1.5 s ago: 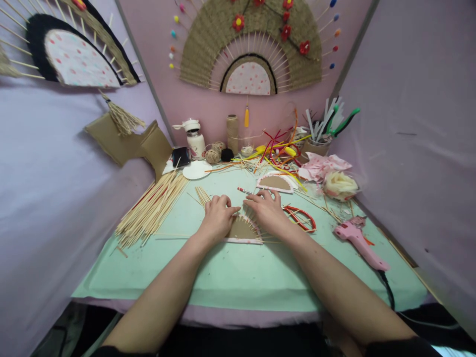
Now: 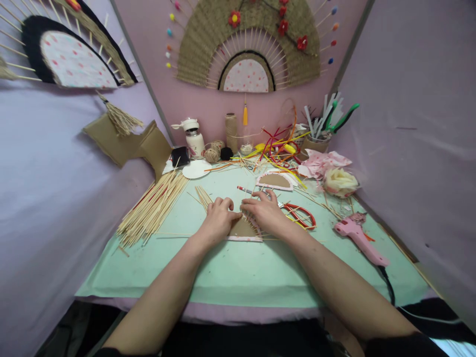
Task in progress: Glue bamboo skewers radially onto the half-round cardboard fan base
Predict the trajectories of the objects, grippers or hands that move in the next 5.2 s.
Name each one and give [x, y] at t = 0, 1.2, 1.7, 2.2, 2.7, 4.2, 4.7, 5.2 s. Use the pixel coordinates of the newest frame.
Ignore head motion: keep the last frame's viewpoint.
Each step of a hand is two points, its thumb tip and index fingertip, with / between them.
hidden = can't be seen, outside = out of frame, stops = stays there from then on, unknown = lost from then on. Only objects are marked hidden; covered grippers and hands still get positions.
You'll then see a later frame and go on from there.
left hand: [239, 216]/[241, 219] [234, 212]/[243, 212] [236, 213]/[243, 214] [234, 212]/[243, 212] [232, 210]/[240, 210] [226, 206]/[235, 200] [225, 206]/[234, 199] [223, 214]/[236, 198]
right hand: [247, 212]/[241, 212] [266, 195]/[254, 192] [266, 194]/[255, 193] [261, 197]/[253, 198] [321, 174]/[314, 175] unknown

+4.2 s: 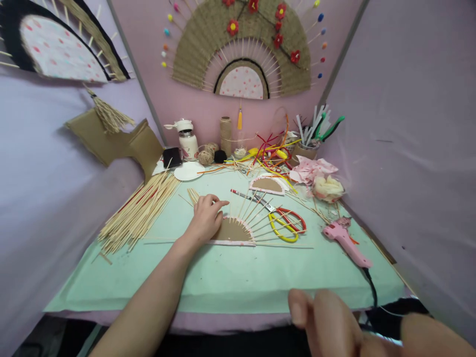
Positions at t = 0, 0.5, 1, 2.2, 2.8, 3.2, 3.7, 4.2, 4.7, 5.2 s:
left hand: [219, 210]/[228, 203] [218, 210]/[227, 203] [216, 218]/[229, 202] [220, 218]/[236, 198] [221, 220]/[236, 200] [222, 219]/[236, 200] [222, 218]/[236, 200] stops

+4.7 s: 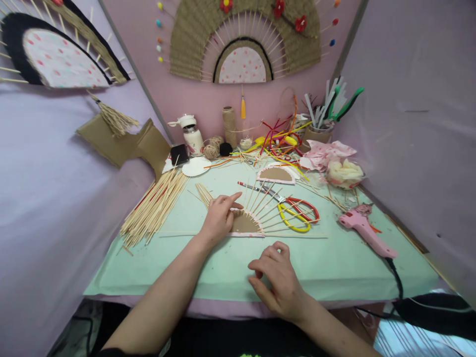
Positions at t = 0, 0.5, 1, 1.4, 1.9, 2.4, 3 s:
left hand: [228, 211]/[242, 194] [226, 210]/[240, 194] [234, 218]/[252, 205] [223, 210]/[236, 195] [227, 210]/[241, 198] [221, 210]/[235, 197] [205, 209]/[216, 196]
right hand: [253, 273]/[250, 272] [253, 273]/[251, 272] [254, 273]/[252, 276] [254, 271]/[251, 275] [289, 236]/[285, 236] [350, 158]/[352, 161] [351, 151]/[366, 145]

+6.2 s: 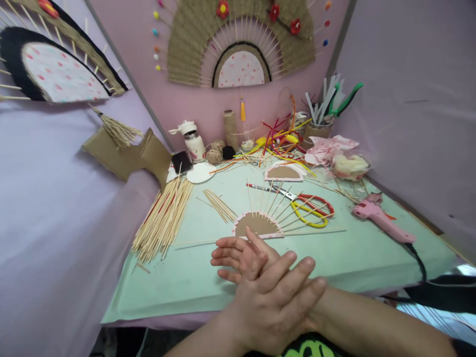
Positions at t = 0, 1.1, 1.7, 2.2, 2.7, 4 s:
pink hot glue gun: [379, 217] [384, 211] [383, 211] [381, 211] [293, 215] [293, 218]
left hand: [315, 325]/[330, 286] [205, 200]/[211, 193] [206, 206]/[210, 207] [207, 204]/[209, 209] [203, 209]/[207, 212] unknown
right hand: [235, 230]/[222, 246] [372, 209]/[393, 226] unknown

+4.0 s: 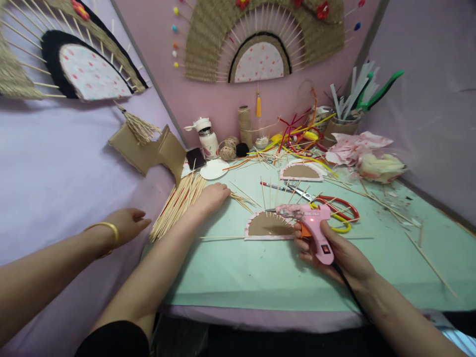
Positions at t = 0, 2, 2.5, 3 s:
large pile of long bamboo skewers: [178, 201] [197, 179] [186, 189] [181, 183]

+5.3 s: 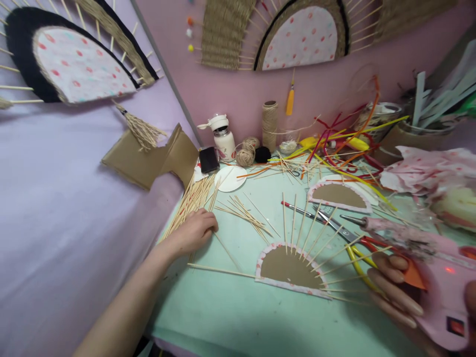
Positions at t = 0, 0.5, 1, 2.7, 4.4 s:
pink hot glue gun: hidden hidden [435, 268] [380, 310] outside
large pile of long bamboo skewers: [190, 208] [184, 209] [188, 208] [172, 232] [172, 232]
left hand: [209, 228]/[217, 234] [184, 225]/[191, 229] [196, 225]/[200, 227] [223, 244]/[231, 254] [229, 248]/[231, 254]

